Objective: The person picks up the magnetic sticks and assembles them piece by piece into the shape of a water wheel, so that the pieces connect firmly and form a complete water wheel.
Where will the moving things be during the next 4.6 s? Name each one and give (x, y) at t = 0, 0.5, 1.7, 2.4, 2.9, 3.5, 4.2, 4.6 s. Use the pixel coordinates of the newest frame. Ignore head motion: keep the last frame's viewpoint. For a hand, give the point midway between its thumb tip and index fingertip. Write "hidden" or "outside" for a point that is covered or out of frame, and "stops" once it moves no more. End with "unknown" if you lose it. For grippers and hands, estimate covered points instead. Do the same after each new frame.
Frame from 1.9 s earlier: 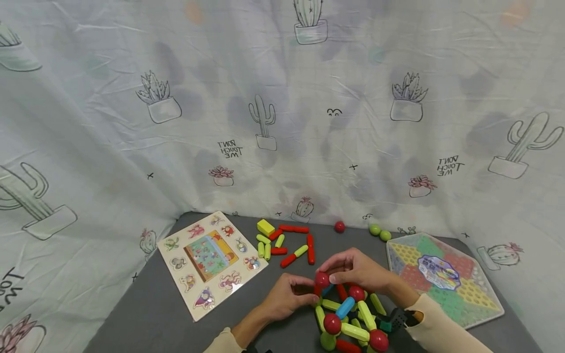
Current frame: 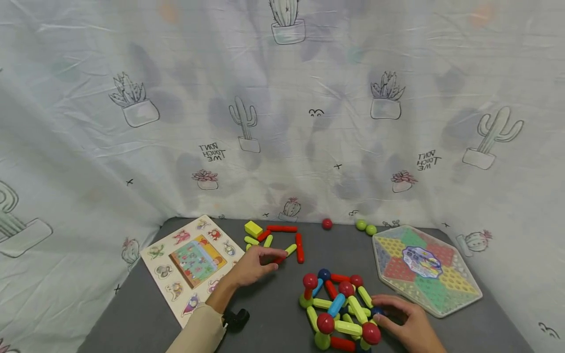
red magnetic ball: (310, 281) (310, 281) (310, 281) (310, 281) (308, 282) (303, 290) (308, 309) (308, 310)
short red magnetic stick: (308, 292) (308, 292) hidden hidden (306, 293) (302, 301) (307, 320) (307, 322)
red magnetic stick: (280, 260) (275, 279) (309, 301) (318, 302) (317, 301) (319, 306) (328, 321) (328, 321)
yellow-green magnetic stick: (290, 249) (285, 258) (273, 262) stops
left hand: (280, 264) (281, 277) (307, 296) (317, 298) (300, 293) (304, 313) (279, 276) (271, 260)
right hand: (371, 310) (371, 309) (370, 310) (369, 310) (368, 308) (360, 290) (356, 286) (353, 284)

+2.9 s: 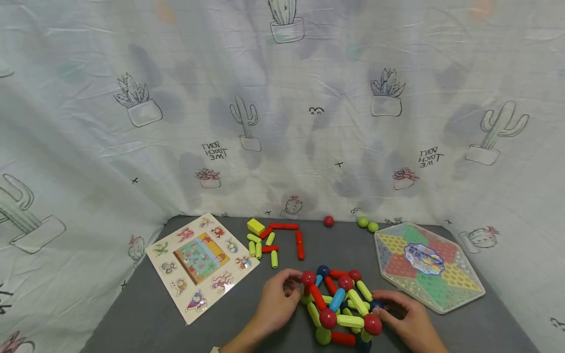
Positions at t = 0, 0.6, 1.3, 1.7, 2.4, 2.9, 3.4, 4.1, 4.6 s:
red magnetic ball: (309, 278) (304, 286) (309, 305) (309, 306) (309, 306) (309, 306) (309, 306) (310, 310) (335, 325)
short red magnetic stick: (307, 289) (303, 297) (308, 315) (308, 317) (308, 317) (308, 317) (308, 317) (309, 320) hidden
red magnetic stick: (318, 297) (320, 302) (329, 316) (329, 317) (329, 317) (329, 317) (329, 317) (331, 319) (357, 323)
yellow-green magnetic stick: (275, 259) (275, 259) (274, 259) (274, 259) (301, 264) (319, 287) (323, 294) (323, 295) (341, 303)
left hand: (301, 289) (305, 309) (280, 273) (273, 257) (302, 267) (320, 288) (320, 287) (302, 289) (303, 297)
right hand: (369, 304) (361, 286) (357, 283) (354, 280) (354, 280) (354, 280) (355, 281) (363, 309) (373, 301)

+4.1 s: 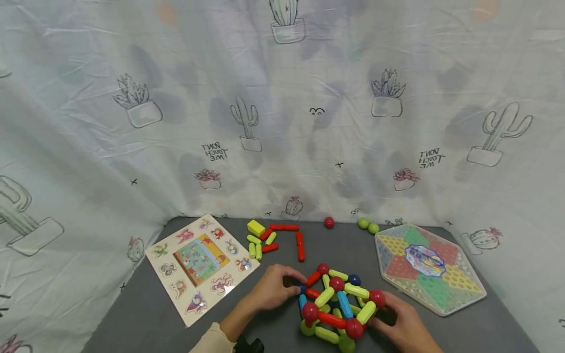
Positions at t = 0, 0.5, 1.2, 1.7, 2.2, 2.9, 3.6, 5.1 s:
red magnetic ball: (311, 312) (336, 327) (336, 327) (336, 327) (336, 327) (325, 329) (325, 329) (320, 328)
red magnetic stick: (332, 321) (357, 325) (358, 326) (358, 326) (358, 326) (348, 334) (348, 335) (344, 337)
yellow-green magnetic stick: (324, 297) (342, 305) (341, 305) (341, 305) (341, 305) (335, 310) stops
red magnetic stick: (301, 254) (301, 254) (301, 254) (294, 262) (310, 290) stops
green magnetic ball: (373, 228) (373, 228) (373, 228) (373, 228) (373, 228) (373, 228) (373, 228) (352, 274)
left hand: (302, 291) (304, 298) (302, 253) (294, 268) (310, 292) (308, 298) stops
right hand: (363, 311) (374, 303) (376, 303) (376, 303) (376, 302) (382, 308) (377, 223) (354, 271)

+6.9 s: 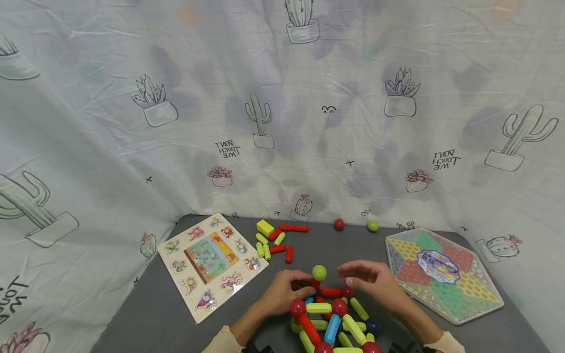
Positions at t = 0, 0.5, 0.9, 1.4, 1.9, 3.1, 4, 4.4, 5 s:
magnetic stick-and-ball water wheel: (334, 324) (335, 323) (339, 319) (350, 308) (350, 301) stops
red magnetic ball: (298, 308) (297, 307) (301, 313) (329, 319) (338, 317) stops
red magnetic stick: (310, 329) (310, 329) (317, 333) (351, 324) (359, 317) stops
yellow-green magnetic stick: (319, 308) (319, 308) (321, 308) (339, 301) (343, 297) stops
red magnetic stick: (290, 254) (290, 254) (290, 254) (290, 254) (290, 254) (291, 260) (333, 268) (336, 280) (331, 279)
green magnetic ball: (320, 273) (319, 272) (315, 275) (314, 280) stops
left hand: (314, 288) (314, 288) (311, 291) (309, 296) (309, 297) (290, 260) (334, 272) (335, 281) (309, 294)
right hand: (342, 277) (363, 332) (365, 330) (379, 309) (378, 297) stops

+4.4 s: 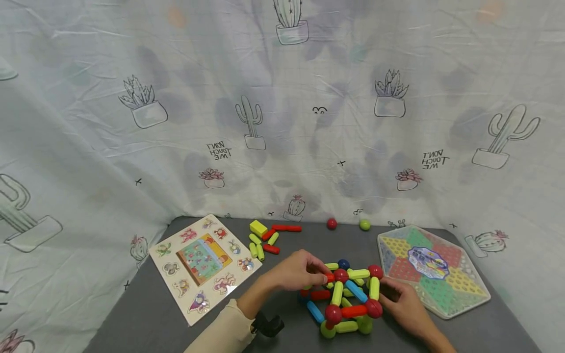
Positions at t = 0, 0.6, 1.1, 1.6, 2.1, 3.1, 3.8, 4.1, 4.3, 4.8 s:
red magnetic ball: (333, 314) (333, 314) (321, 308) (320, 301) stops
red magnetic stick: (354, 311) (354, 311) (343, 313) stops
red magnetic stick: (305, 293) (305, 292) (306, 282) (309, 275) (310, 275) (310, 275) (310, 275) (310, 275) hidden hidden
green magnetic ball: (307, 282) (305, 281) (305, 270) (309, 263) stops
yellow-green magnetic stick: (253, 250) (253, 250) (253, 250) (253, 250) (253, 250) (261, 254) (279, 269) (293, 273) (303, 275) (316, 281)
left hand: (327, 280) (302, 293) (304, 290) (308, 282) (310, 281) (263, 257) (280, 271) (295, 274) (305, 275) (317, 280)

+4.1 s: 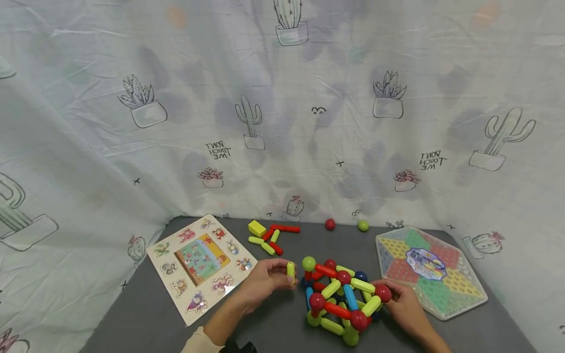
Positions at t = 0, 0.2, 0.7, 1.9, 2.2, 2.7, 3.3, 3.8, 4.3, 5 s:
magnetic stick-and-ball water wheel: (343, 299) (344, 299) (344, 300) (347, 302) (347, 302) (346, 304) (341, 303) (333, 290) (326, 278) (322, 276)
red magnetic ball: (317, 301) (317, 301) (317, 301) (319, 303) (321, 303) (321, 307) (319, 309) (312, 314) (304, 311) (300, 308)
red magnetic stick: (337, 311) (337, 311) (337, 311) (340, 313) (341, 313) (342, 316) (340, 316) (333, 319) (324, 314) (318, 309)
yellow-green magnetic stick: (330, 288) (330, 288) (330, 288) (333, 291) (334, 292) (333, 293) (330, 295) (322, 296) (314, 295) (309, 301)
red magnetic stick: (326, 271) (326, 271) (326, 271) (329, 273) (330, 273) (328, 275) (323, 277) (315, 277) (307, 276) (302, 290)
green magnetic ball: (309, 264) (309, 264) (309, 264) (311, 265) (312, 266) (309, 269) (305, 272) (295, 273) (288, 273) (284, 287)
yellow-green magnetic stick: (290, 274) (300, 275) (313, 281) (316, 283) (316, 283) (315, 287) (312, 290) (303, 293) (295, 292) (293, 299)
left hand: (293, 274) (303, 276) (314, 281) (311, 275) (312, 277) (309, 287) (307, 291) (298, 282) (290, 261) (288, 254)
right hand: (372, 294) (372, 293) (371, 292) (372, 294) (372, 295) (370, 291) (373, 313) (356, 286) (350, 266) (353, 265)

